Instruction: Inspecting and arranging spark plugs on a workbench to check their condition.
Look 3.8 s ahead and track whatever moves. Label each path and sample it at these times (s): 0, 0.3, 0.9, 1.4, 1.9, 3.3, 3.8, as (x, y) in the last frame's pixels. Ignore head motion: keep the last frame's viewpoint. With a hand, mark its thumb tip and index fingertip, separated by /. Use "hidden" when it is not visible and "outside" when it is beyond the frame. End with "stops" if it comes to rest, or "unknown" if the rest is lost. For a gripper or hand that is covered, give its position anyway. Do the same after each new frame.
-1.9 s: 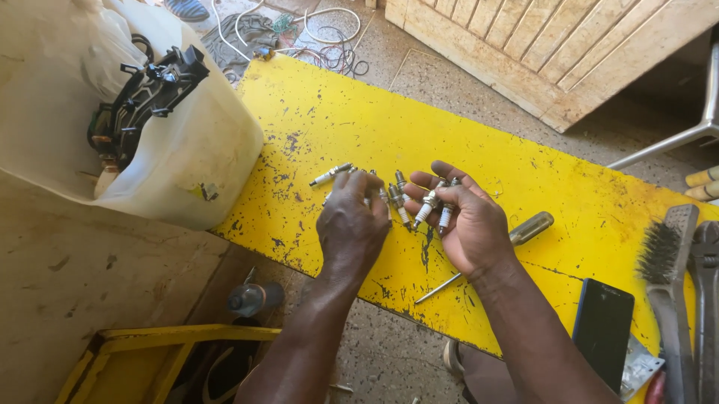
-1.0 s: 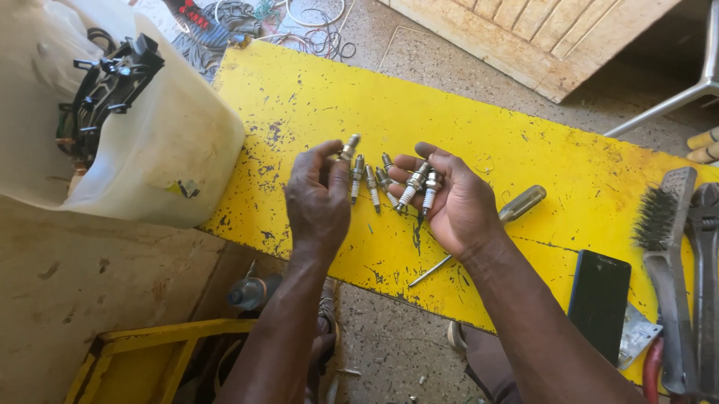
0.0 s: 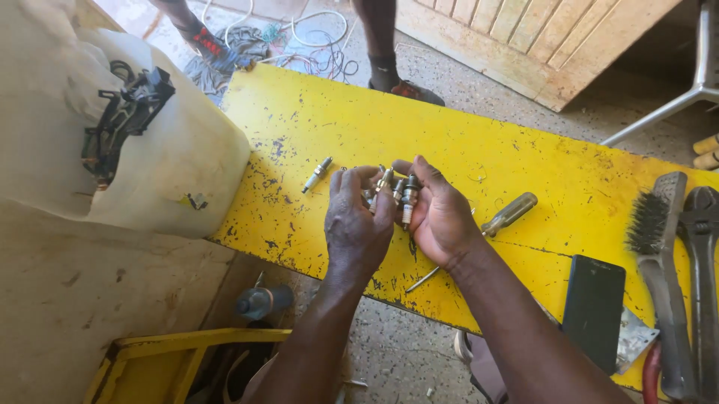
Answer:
handful of spark plugs: (399, 195) (396, 195) (392, 201) (400, 215) (401, 207) (356, 210) (356, 205)
left hand: (379, 189)/(378, 174) (395, 205)/(381, 181) (366, 188)/(388, 181) (369, 183)/(395, 180) (364, 177)/(397, 180) (323, 174)/(357, 174) (329, 179)/(357, 174)
right hand: (421, 155)/(398, 161) (425, 162)/(391, 165) (408, 184)/(390, 161) (416, 207)/(402, 161) (415, 198)/(411, 170) (370, 223)/(369, 206) (359, 230)/(365, 219)

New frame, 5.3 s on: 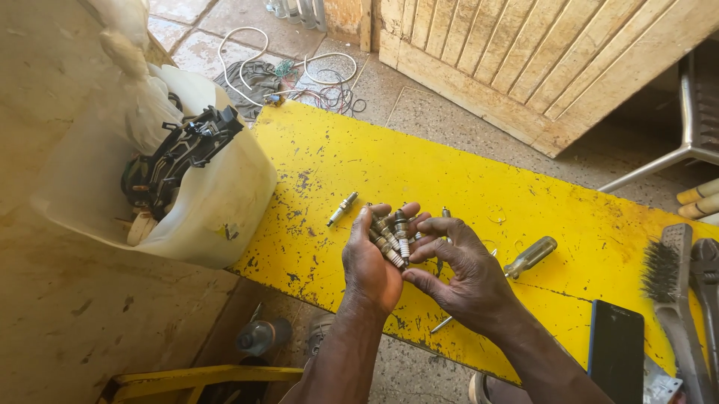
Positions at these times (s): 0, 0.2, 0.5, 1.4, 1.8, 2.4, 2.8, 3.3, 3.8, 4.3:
handful of spark plugs: (391, 237) (392, 238) (392, 235) (401, 230) (411, 229) (412, 234) (413, 239) (413, 236) stops
left hand: (366, 210)/(389, 210) (371, 213)/(392, 212) (363, 207)/(389, 202) (364, 207)/(399, 194) (385, 204)/(395, 201) (390, 225)/(397, 204) (383, 222)/(399, 209) (386, 221)/(401, 199) (419, 234)/(393, 197) (419, 242)/(410, 200)
right hand: (406, 278)/(411, 263) (411, 270)/(414, 260) (408, 270)/(411, 258) (406, 260)/(422, 231) (418, 250)/(423, 230) (440, 242)/(441, 228) (440, 239)/(438, 227) (419, 265)/(422, 239) (428, 260)/(431, 234) (436, 252)/(435, 233)

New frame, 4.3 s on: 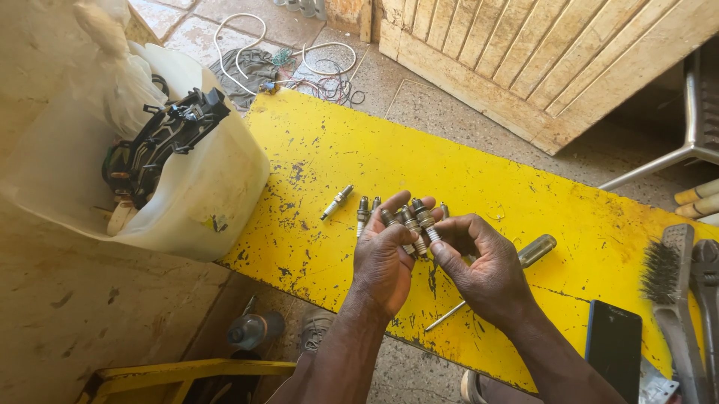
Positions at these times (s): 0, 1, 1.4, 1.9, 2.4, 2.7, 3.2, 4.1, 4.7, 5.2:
handful of spark plugs: (412, 227) (381, 233) (445, 263) (468, 289) (470, 276) (471, 277) (470, 290) (412, 254) (413, 245) (439, 249)
left hand: (416, 238)/(408, 194) (364, 203)/(368, 197) (477, 241)/(461, 225) (457, 223)/(485, 252) (517, 282)/(485, 269) (510, 265)/(486, 271) (461, 249)/(486, 255) (427, 231)/(419, 210) (426, 228)/(414, 208) (462, 246)/(445, 218)
right hand: (433, 248)/(432, 229) (516, 207)/(510, 200) (505, 209)/(505, 203) (485, 209)/(486, 204) (489, 206)/(489, 202) (491, 206)/(490, 200) (488, 207)/(487, 200) (493, 211)/(500, 185) (516, 209)/(511, 192) (503, 213)/(494, 198)

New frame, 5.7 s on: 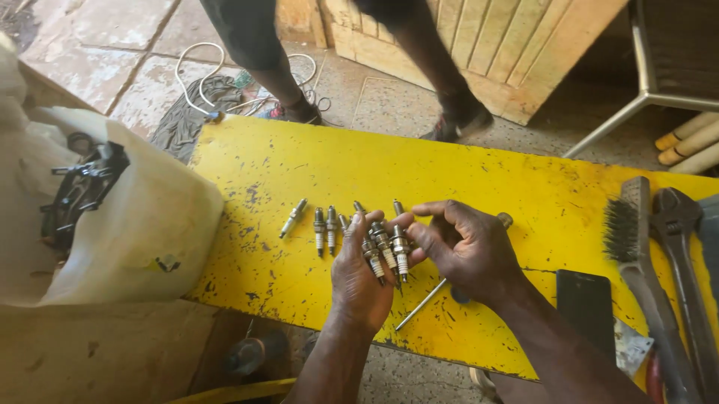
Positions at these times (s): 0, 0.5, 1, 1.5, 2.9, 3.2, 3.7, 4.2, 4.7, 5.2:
handful of spark plugs: (385, 249) (373, 244) (377, 248) (365, 250) hidden hidden outside outside outside outside
left hand: (355, 217)/(379, 213) (350, 219)/(365, 212) (348, 212)/(372, 215) (330, 213)/(367, 214) (349, 253)/(371, 251) (351, 291)/(351, 274) outside outside outside outside
right hand: (410, 230)/(408, 215) (398, 265)/(395, 251) (407, 233)/(406, 228) (428, 217)/(427, 208) (510, 384)/(499, 374) outside outside outside outside outside

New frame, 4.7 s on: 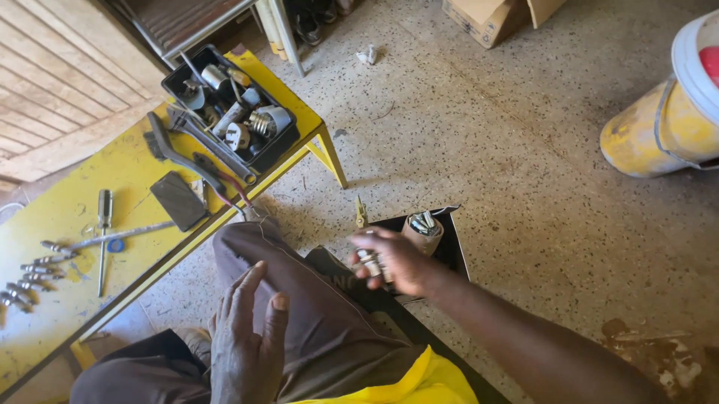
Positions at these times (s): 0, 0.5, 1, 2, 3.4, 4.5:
handful of spark plugs: (372, 261) (418, 294) (389, 278) hidden hidden hidden
bunch of spark plugs: (36, 273) (36, 273) (36, 273) (36, 273) (50, 263) (113, 290)
left hand: (280, 300)/(264, 266) (254, 314)/(238, 285) (247, 318)/(230, 283) (219, 308)/(207, 287) (68, 347)/(85, 332) (74, 342)/(90, 328)
right hand: (353, 238)/(349, 239) (403, 287)/(399, 283) (387, 290)/(385, 267) (390, 288)/(378, 280) (20, 293)/(40, 248) (80, 293)/(71, 287)

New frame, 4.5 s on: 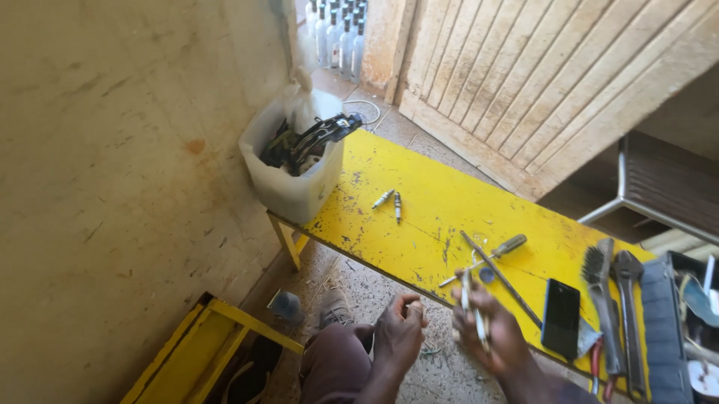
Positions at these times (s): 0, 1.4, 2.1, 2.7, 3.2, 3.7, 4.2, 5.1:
bunch of spark plugs: (472, 311) outside outside hidden hidden hidden hidden hidden
pair of spark plugs: (390, 203) (390, 203) (390, 203) (390, 203) (390, 203) (390, 203) (380, 200) outside
left hand: (416, 303)/(421, 300) outside outside outside/(458, 400) outside/(466, 394) (429, 301)/(412, 280) (389, 204)/(386, 202) outside
right hand: (469, 293)/(457, 271) outside outside outside outside outside outside outside

